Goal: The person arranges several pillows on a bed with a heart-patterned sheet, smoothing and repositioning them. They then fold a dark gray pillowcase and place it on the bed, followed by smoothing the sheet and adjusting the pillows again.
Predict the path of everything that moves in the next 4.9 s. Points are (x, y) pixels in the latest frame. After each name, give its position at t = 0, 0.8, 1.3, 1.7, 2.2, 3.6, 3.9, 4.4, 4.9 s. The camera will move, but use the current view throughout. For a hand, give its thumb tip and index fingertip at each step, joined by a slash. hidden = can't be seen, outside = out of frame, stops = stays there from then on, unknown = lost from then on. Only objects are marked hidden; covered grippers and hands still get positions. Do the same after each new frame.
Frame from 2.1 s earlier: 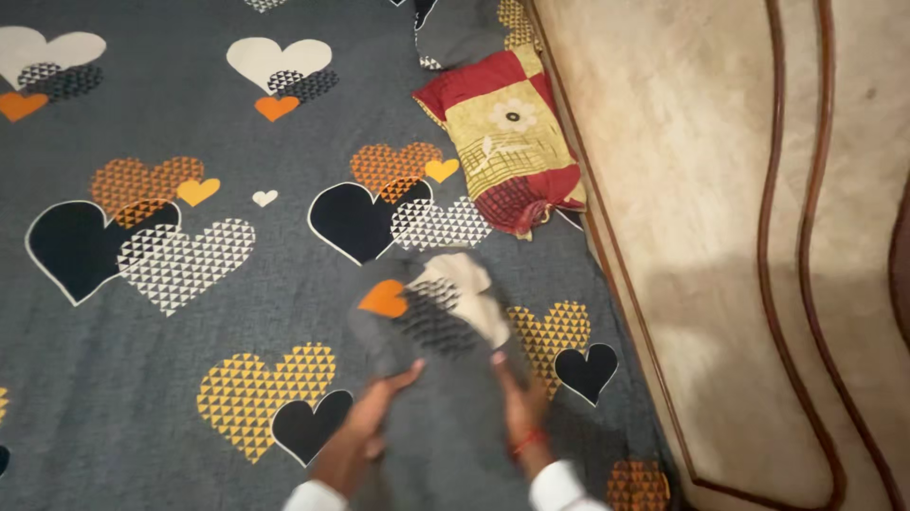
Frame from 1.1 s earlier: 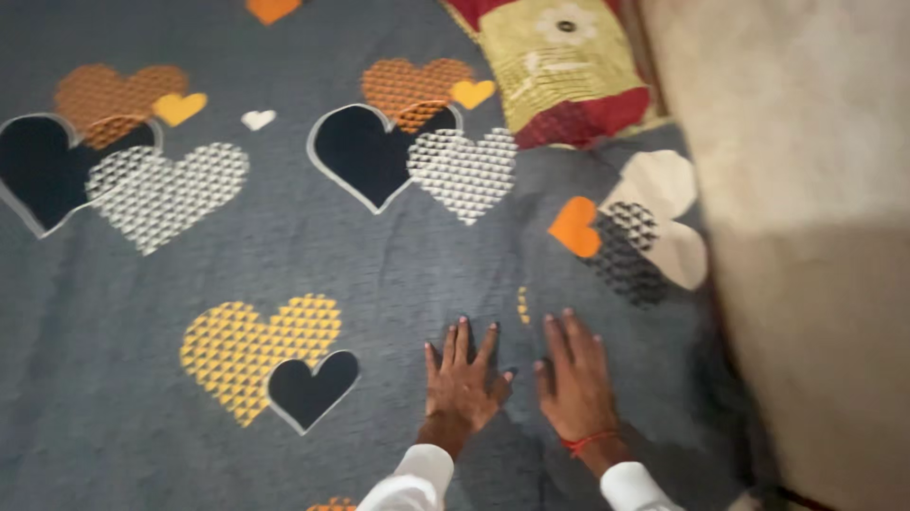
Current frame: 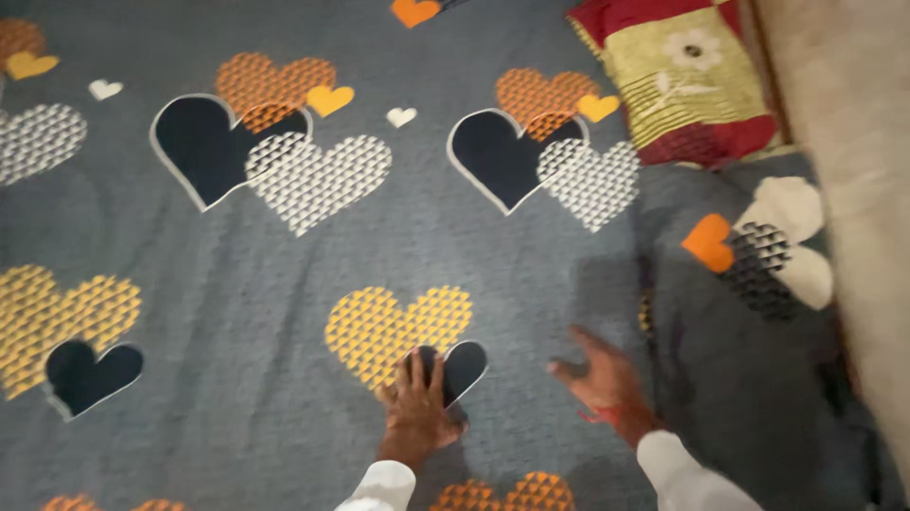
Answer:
gray heart-patterned pillow: (754, 334) (549, 335) (467, 331) (365, 466) outside outside outside outside outside
left hand: (466, 419)/(435, 357) (474, 267)/(449, 265) (401, 389)/(395, 329) (247, 427)/(221, 362) (345, 439)/(316, 356) (356, 406)/(339, 329) (382, 402)/(380, 366) (383, 383)/(375, 358) (329, 404)/(246, 309)
right hand: (544, 372)/(568, 320) (639, 481)/(650, 422) (720, 260)/(698, 183) (492, 296)/(528, 240) (421, 357)/(417, 295) (439, 288)/(450, 247) (443, 269)/(444, 243) (438, 291)/(426, 243) (444, 286)/(436, 257)

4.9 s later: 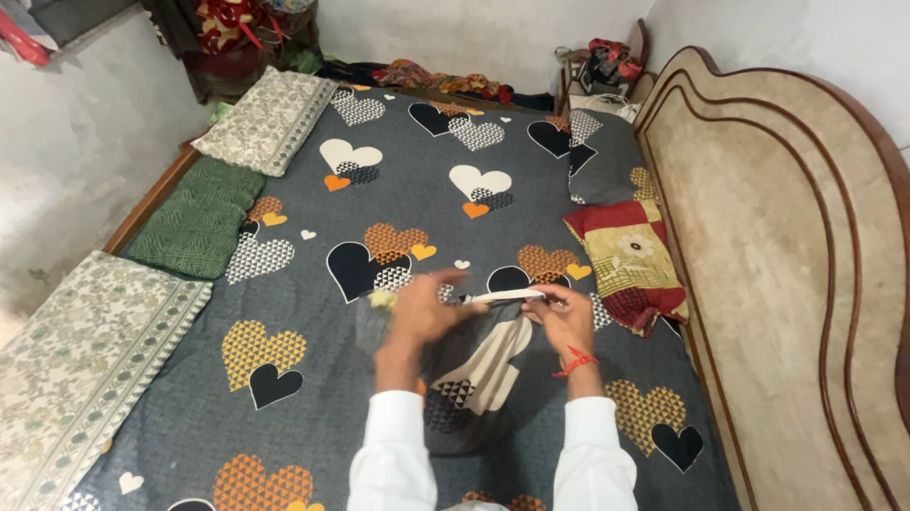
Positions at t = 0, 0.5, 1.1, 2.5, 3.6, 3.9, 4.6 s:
gray heart-patterned pillow: (452, 369) (475, 332) (484, 346) (488, 358) (482, 364) (489, 319) (477, 321)
left hand: (485, 309)/(466, 267) (394, 265)/(385, 259) (415, 276)/(410, 265) (427, 275)/(430, 268) (456, 316)/(454, 295) (441, 243)/(434, 259) (516, 296)/(511, 253)
right hand: (528, 302)/(527, 289) (564, 280)/(567, 265) (555, 277)/(557, 263) (498, 325)/(511, 290) (535, 317)/(540, 301) (543, 272)/(548, 257) (520, 277)/(522, 260)

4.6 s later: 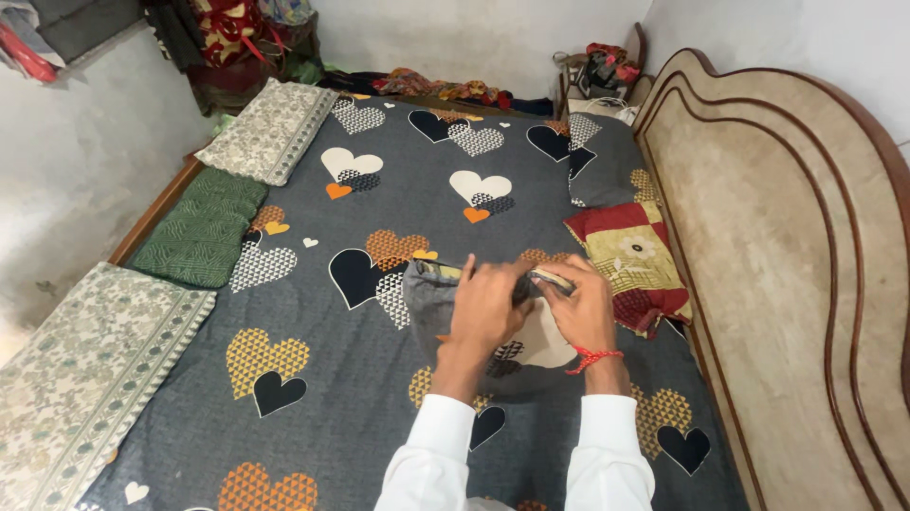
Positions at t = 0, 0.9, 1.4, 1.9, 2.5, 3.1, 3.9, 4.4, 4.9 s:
gray heart-patterned pillow: (498, 326) (500, 367) (497, 374) (493, 375) (496, 383) (507, 376) (514, 381) (670, 342) (750, 312)
left hand: (536, 301)/(530, 259) (517, 305)/(515, 289) (526, 321)/(518, 285) (568, 334)/(551, 310) (562, 327)/(553, 317) (495, 311)/(487, 299) (517, 308)/(509, 298) (584, 322)/(507, 250) (638, 313)/(598, 293)
right hand: (539, 283)/(541, 266) (565, 303)/(571, 293) (588, 287)/(592, 274) (583, 288)/(590, 272) (588, 283)/(596, 270) (567, 301)/(564, 276) (544, 333)/(562, 311) (681, 330)/(703, 313) (751, 281)/(809, 276)

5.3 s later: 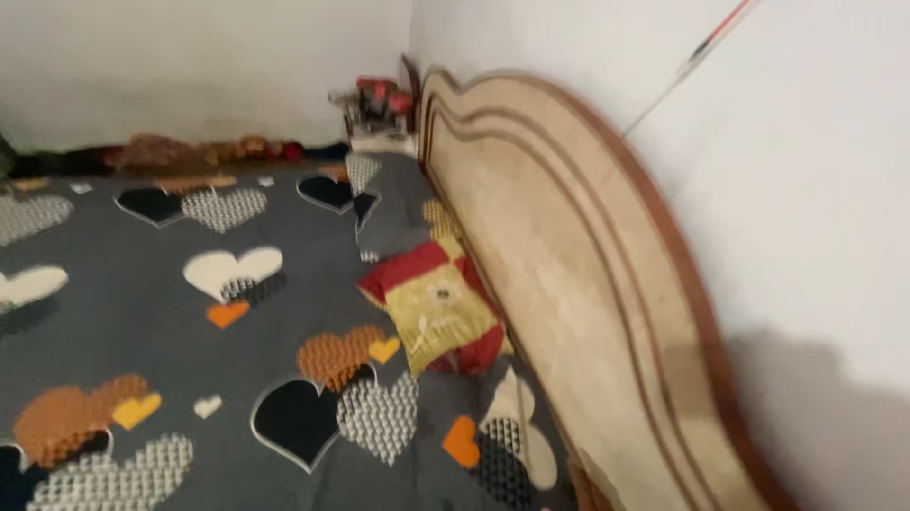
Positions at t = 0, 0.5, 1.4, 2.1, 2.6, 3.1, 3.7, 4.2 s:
gray heart-patterned pillow: (498, 461) (439, 481) stops
left hand: (445, 450)/(398, 431) (471, 460)/(442, 423) (464, 507)/(442, 466) outside/(252, 500) outside outside outside/(360, 493) (473, 498)/(459, 454)
right hand: (536, 476)/(566, 428) (520, 444)/(533, 412) (480, 491)/(488, 452) outside/(355, 508) outside outside (474, 492)/(489, 458) (484, 483)/(507, 451)

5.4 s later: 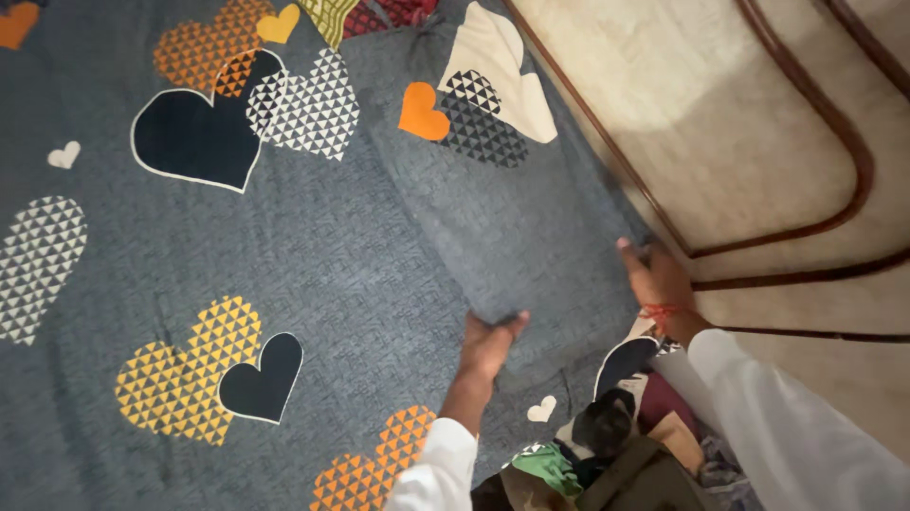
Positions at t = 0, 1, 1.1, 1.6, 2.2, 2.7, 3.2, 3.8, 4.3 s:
gray heart-patterned pillow: (512, 206) (490, 177) (479, 184) (513, 269) (513, 269) (513, 269) (513, 269) hidden hidden
left hand: (526, 313)/(495, 292) (503, 305)/(463, 299) (496, 318)/(436, 311) (420, 339)/(386, 310) (144, 436)/(115, 395) (113, 420)/(72, 381) (20, 401)/outside outside outside
right hand: (619, 244)/(634, 261) (596, 239)/(620, 246) (590, 235)/(621, 234) (497, 300)/(497, 266) (285, 467)/(313, 370) (193, 416)/(187, 358) (118, 372)/(111, 318) (45, 431)/(40, 381) (7, 470)/(1, 416)

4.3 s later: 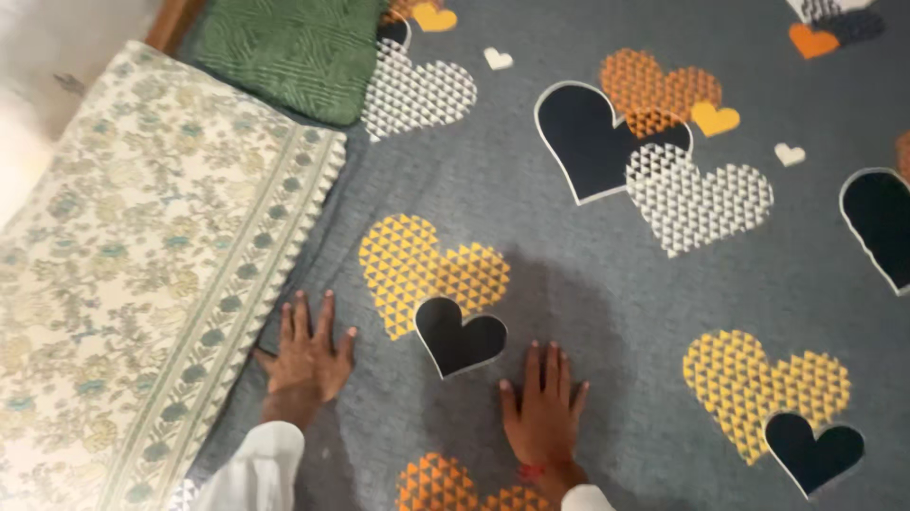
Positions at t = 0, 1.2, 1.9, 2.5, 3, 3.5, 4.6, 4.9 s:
cream floral pillow: (135, 284) (394, 331) (402, 385) (138, 276) (133, 197) stops
left hand: (352, 332)/(327, 291) (219, 329)/(226, 275) (130, 316)/(127, 264) outside (201, 239)/(199, 188) (218, 238)/(217, 193) (328, 382)/(361, 285) (323, 386)/(357, 290)
right hand: (506, 385)/(538, 347) (487, 405)/(486, 385) (511, 397)/(521, 421) (219, 296)/(294, 281) (214, 247)/(235, 204) (301, 305)/(327, 260) (503, 395)/(546, 367) (439, 385)/(480, 366)

